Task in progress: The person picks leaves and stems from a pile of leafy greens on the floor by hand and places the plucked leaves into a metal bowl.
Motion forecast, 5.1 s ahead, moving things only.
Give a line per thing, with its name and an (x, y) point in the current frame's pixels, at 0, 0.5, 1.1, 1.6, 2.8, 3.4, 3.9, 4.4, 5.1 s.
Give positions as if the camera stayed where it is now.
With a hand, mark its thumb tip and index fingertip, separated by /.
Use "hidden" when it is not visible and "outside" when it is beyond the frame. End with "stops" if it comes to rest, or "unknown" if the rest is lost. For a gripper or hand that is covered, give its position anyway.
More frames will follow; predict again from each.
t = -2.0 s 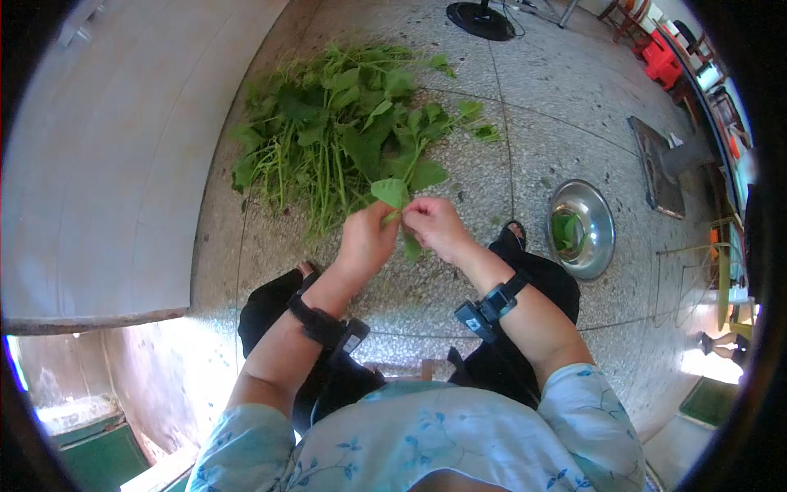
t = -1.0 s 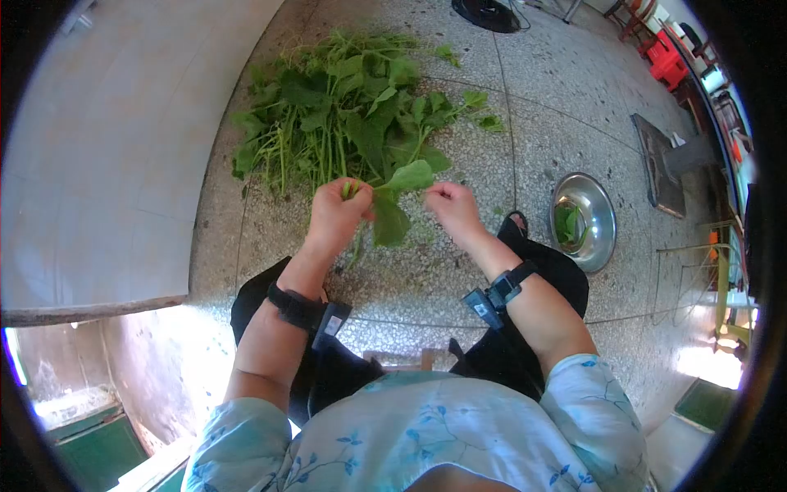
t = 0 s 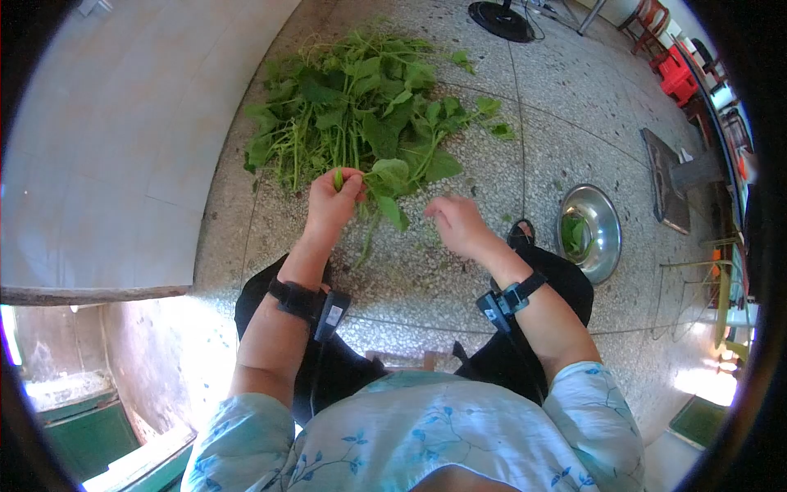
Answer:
small leafy sprig: (381, 184) (413, 191) (416, 192) (429, 209) (412, 192) (343, 187) (340, 193) (355, 200) (456, 267)
left hand: (359, 175)/(361, 174) (403, 194)/(399, 192) (415, 201)/(406, 197) (435, 206)/(432, 208) (384, 176)/(386, 174) (324, 173)/(321, 163) (322, 178)/(321, 168) (349, 189)/(350, 177) (473, 224)/(472, 227)
right hand: (435, 218)/(429, 217) (412, 204)/(416, 202) (421, 211)/(425, 211) (442, 222)/(447, 220) (468, 212)/(467, 213) (453, 245)/(453, 250) (485, 225)/(481, 209) (447, 264)/(462, 227) (474, 243)/(473, 235)

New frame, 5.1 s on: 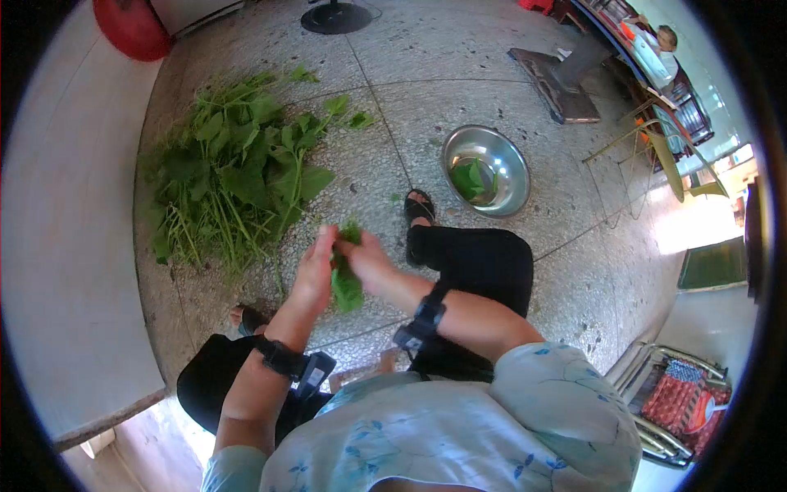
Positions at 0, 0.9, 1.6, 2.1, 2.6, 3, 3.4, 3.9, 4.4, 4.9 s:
small leafy sprig: (347, 268) (464, 181) (464, 181) (464, 181) hidden hidden hidden hidden hidden hidden
metal bowl: (484, 170) (479, 167) (475, 190) stops
long leafy vine stem: (296, 187) (296, 187) (295, 187) (232, 152) (247, 193) (238, 198) (212, 143) (279, 117) (273, 177) (262, 139)
left hand: (319, 227)/(332, 227) (295, 315)/(293, 315) (292, 288)/(287, 284) (123, 237)/(125, 230) (73, 227)/(89, 209) (71, 242)/(85, 224) (32, 142)/(39, 111) (122, 23)/outside (205, 187)/(205, 178) (137, 176)/(138, 155)
right hand: (338, 242)/(336, 235) (488, 198)/(488, 201) (470, 238)/(467, 237) (541, 243)/(537, 234) (617, 389)/(621, 378) (662, 432)/(668, 422) unknown

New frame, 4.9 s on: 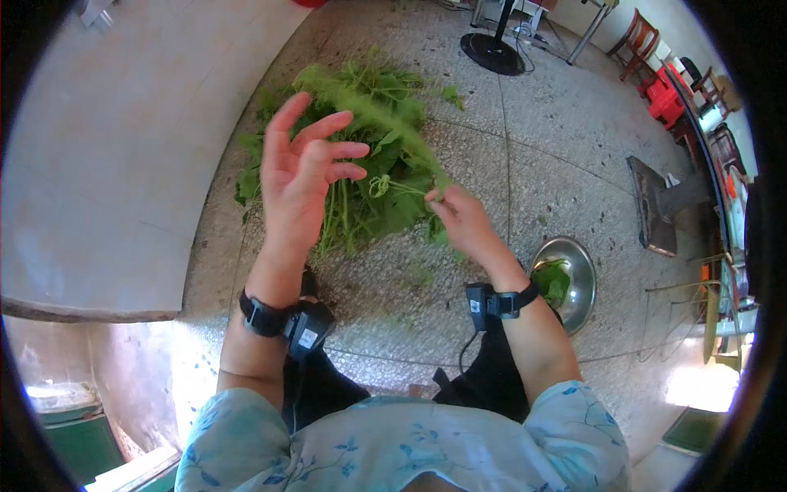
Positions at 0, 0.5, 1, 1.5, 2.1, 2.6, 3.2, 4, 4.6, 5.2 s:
long leafy vine stem: (421, 154) (533, 162) (510, 163) (494, 188) (602, 206) (493, 193) (465, 169) (540, 110) (445, 211) (445, 211)
large leaf with stalk: hidden hidden hidden hidden hidden (435, 269) (297, 219) (179, 290) (244, 189) (428, 193)
left hand: (337, 147)/(341, 121) (409, 207)/(405, 203) (464, 223)/(459, 236) (444, 240)/(439, 234) (317, 251)/(312, 251) (469, 241)/(464, 235) (395, 216)/(385, 210) (238, 263)/(234, 258) (344, 228)/(356, 213) (428, 210)/(434, 195)
right hand: (436, 208)/(433, 200) (497, 181)/(489, 175) (490, 187)/(481, 182) (485, 204)/(475, 199) (635, 182)/(626, 168) (484, 199)/(476, 191) (462, 198)/(463, 186) (521, 115)/(526, 102) (372, 218)/(369, 227) (447, 196)/(441, 199)

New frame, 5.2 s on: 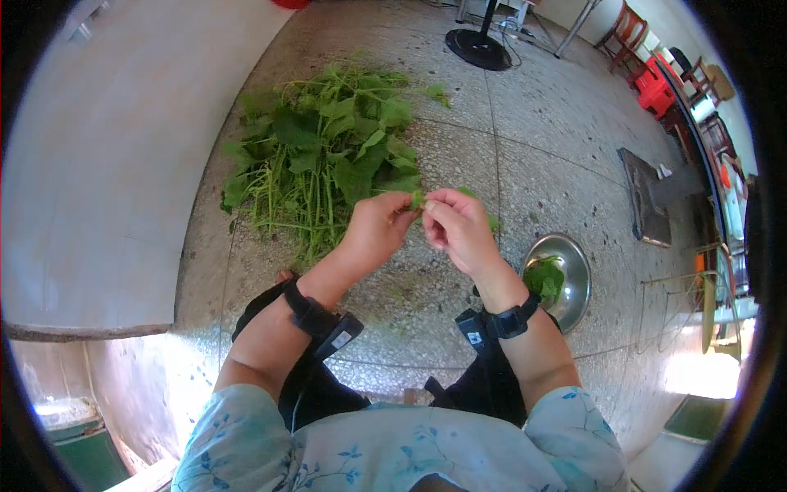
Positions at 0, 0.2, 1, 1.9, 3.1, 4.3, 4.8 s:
large leaf with stalk: (412, 200) (427, 220) (328, 190) (402, 203) (387, 223) (422, 232) (381, 208)
left hand: (413, 218)/(419, 202) (429, 210)/(434, 191) (245, 150)/(257, 144) (419, 233)/(417, 223) (384, 205)/(390, 192) (366, 174)/(369, 170) (297, 147)/(295, 140)
right hand: (432, 203)/(426, 207) (440, 206)/(436, 209) (574, 192)/(569, 188) (442, 220)/(439, 224) (438, 213)/(431, 209) (471, 213)/(467, 212) (452, 228)/(443, 229)

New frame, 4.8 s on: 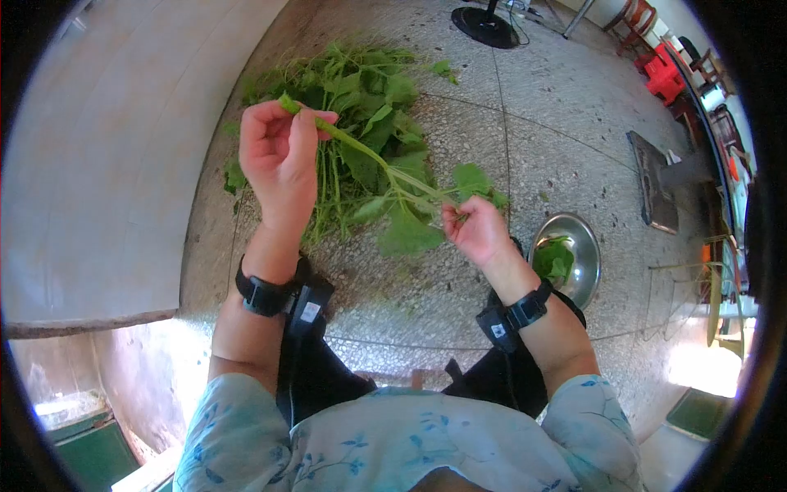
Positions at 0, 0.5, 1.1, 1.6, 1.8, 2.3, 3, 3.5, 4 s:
large leaf with stalk: (391, 178) (376, 208) (339, 187) (321, 162) (358, 166) (435, 190) (429, 231) (420, 196) (441, 218)
left hand: (301, 112)/(299, 106) (340, 113)/(336, 111) (281, 101)/(276, 97) (311, 107)/(306, 97) (337, 118)/(340, 108) (425, 185)/(437, 176) (409, 155)/(415, 143) (398, 198)/(398, 195) (414, 170)/(413, 173)
right hand: (464, 202)/(454, 203) (412, 255)/(410, 258) (435, 297)/(434, 294) (421, 286)/(414, 284) (419, 259)/(412, 250) (450, 192)/(449, 191) (446, 197)/(440, 191) (438, 202)/(434, 190) (440, 194)/(432, 179)

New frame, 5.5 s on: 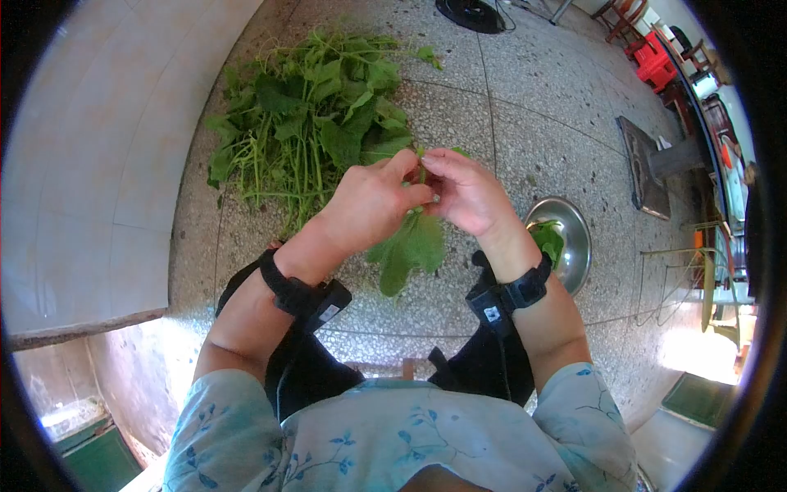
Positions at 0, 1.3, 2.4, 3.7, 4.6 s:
large leaf with stalk: (412, 234) (418, 213) (397, 218) (390, 203) (402, 178)
left hand: (404, 201)/(430, 191) (398, 181)/(393, 181) (402, 197)/(402, 188) (394, 176)/(393, 168) (367, 160)/(368, 154)
right hand: (432, 158)/(426, 157) (416, 182)/(415, 178) (420, 181)/(419, 177) (415, 190)/(416, 185) (455, 176)/(455, 172)

